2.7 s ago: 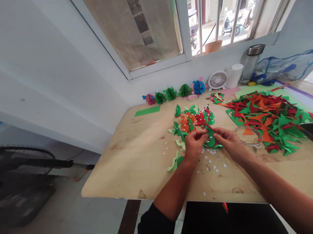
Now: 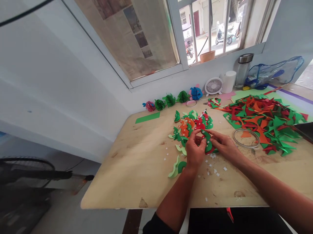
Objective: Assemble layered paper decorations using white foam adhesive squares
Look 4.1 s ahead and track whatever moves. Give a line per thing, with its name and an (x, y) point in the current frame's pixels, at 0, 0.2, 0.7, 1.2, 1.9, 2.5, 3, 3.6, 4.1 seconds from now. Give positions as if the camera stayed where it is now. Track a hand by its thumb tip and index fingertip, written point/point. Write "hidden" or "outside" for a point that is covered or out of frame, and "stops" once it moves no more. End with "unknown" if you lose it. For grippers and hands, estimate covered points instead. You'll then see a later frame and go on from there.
layered green and red paper decoration: (207, 140) (207, 140) (207, 140) (207, 141) (207, 149) (206, 149) (205, 147) (206, 146) (209, 139)
left hand: (206, 140)/(202, 131) (206, 140)/(202, 130) (206, 139)/(202, 130) (207, 138)/(201, 130) (203, 142)/(202, 136) (199, 138)/(200, 136) (197, 135)/(196, 135) (197, 133)/(198, 133) (207, 141)/(204, 135)

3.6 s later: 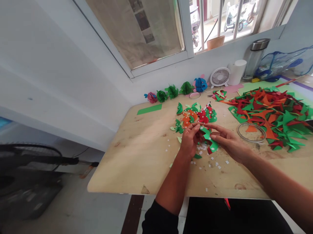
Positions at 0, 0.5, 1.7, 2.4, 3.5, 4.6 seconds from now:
layered green and red paper decoration: (209, 139) (213, 132) (212, 132) (210, 134) (211, 131) (215, 124)
left hand: (201, 126)/(202, 126) (212, 134)/(208, 128) (211, 134)/(210, 130) (211, 131)/(207, 135) (207, 128)/(204, 129) (218, 139)/(214, 130)
right hand: (211, 136)/(203, 125) (215, 130)/(209, 122) (214, 131)/(207, 123) (213, 134)/(209, 121) (213, 131)/(211, 134) (218, 127)/(217, 128)

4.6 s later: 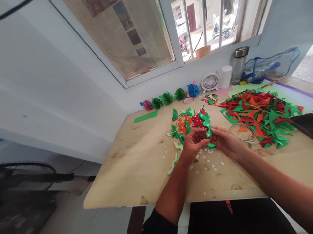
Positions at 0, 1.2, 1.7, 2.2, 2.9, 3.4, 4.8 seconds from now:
layered green and red paper decoration: (207, 127) (199, 124) (200, 124) (208, 124) (208, 127) (201, 132) (202, 132)
left hand: (211, 141)/(206, 133) (206, 139)/(206, 133) (206, 138)/(206, 132) (209, 141)/(210, 135) (200, 136)/(201, 129) (203, 134)/(201, 133) (201, 134)/(199, 133)
right hand: (210, 130)/(210, 131) (206, 135)/(203, 133) (206, 134)/(203, 132) (211, 129)/(210, 129) (212, 129)/(211, 129) (204, 135)/(205, 135) (207, 137)/(209, 139)

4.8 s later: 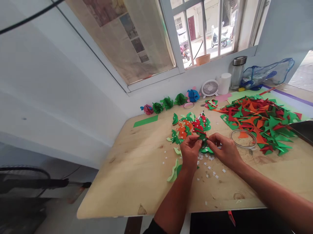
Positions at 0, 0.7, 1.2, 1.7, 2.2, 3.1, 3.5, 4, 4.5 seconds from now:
layered green and red paper decoration: (202, 138) (204, 137) (204, 138) (205, 138) (204, 138) (204, 138) (200, 140) (208, 143) (208, 150)
left hand: (202, 140)/(200, 139) (205, 142)/(204, 139) (204, 141)/(203, 140) (205, 142)/(204, 139) (204, 141)/(203, 139) (204, 142)/(203, 140) (197, 138)/(194, 138) (207, 141)/(204, 142) (204, 143)/(202, 132)
right hand: (208, 142)/(209, 145) (208, 143)/(210, 146) (210, 143)/(209, 144) (210, 144)/(209, 145) (209, 142)/(208, 144) (209, 143)/(209, 147) (206, 148)/(208, 151) (208, 139)/(206, 137) (206, 143)/(206, 145)

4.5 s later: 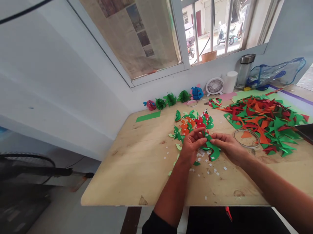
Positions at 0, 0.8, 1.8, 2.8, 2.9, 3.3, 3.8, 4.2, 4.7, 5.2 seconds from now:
layered green and red paper decoration: (211, 147) (210, 148) (208, 139) (204, 143) (204, 144) (205, 146) (215, 131) (212, 128) (215, 128) (213, 130)
left hand: (207, 140)/(205, 129) (203, 135)/(204, 136) (209, 139)/(210, 135) (193, 132)/(194, 131) (193, 133)/(194, 131) (199, 133)/(200, 131) (213, 142)/(209, 138) (210, 139)/(206, 137) (208, 139)/(209, 137) (207, 139)/(210, 138)
right hand: (209, 140)/(209, 142) (208, 143)/(207, 146) (208, 140)/(210, 145) (211, 138)/(210, 136) (210, 138)/(209, 140) (205, 144)/(204, 149) (217, 130)/(215, 134) (212, 136)/(211, 131) (211, 135)/(212, 133) (209, 138)/(209, 136)

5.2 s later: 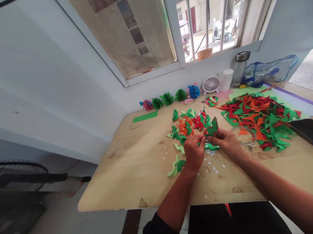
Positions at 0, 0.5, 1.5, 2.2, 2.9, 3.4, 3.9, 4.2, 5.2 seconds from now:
layered green and red paper decoration: (211, 129) (211, 129) (211, 128) (209, 129) (210, 128) (205, 136) (205, 139) stops
wavy green paper piece: (181, 165) (181, 165) (181, 165) (190, 165) (186, 158) (193, 134) (195, 141) (196, 143) (200, 145)
left hand: (205, 139)/(208, 136) (203, 139)/(207, 138) (185, 131)/(188, 131) (187, 164)/(186, 163) (186, 156)/(185, 157) (197, 136)/(192, 140) (197, 139)/(200, 136) (198, 141)/(198, 139) (203, 140)/(200, 137)
right hand: (207, 138)/(207, 135) (207, 137)/(208, 136) (208, 136)/(208, 134) (206, 140)/(208, 138) (207, 140)/(208, 138) (204, 147)/(200, 145) (206, 151)/(203, 149) (206, 152)/(204, 150) (205, 147)/(199, 145)

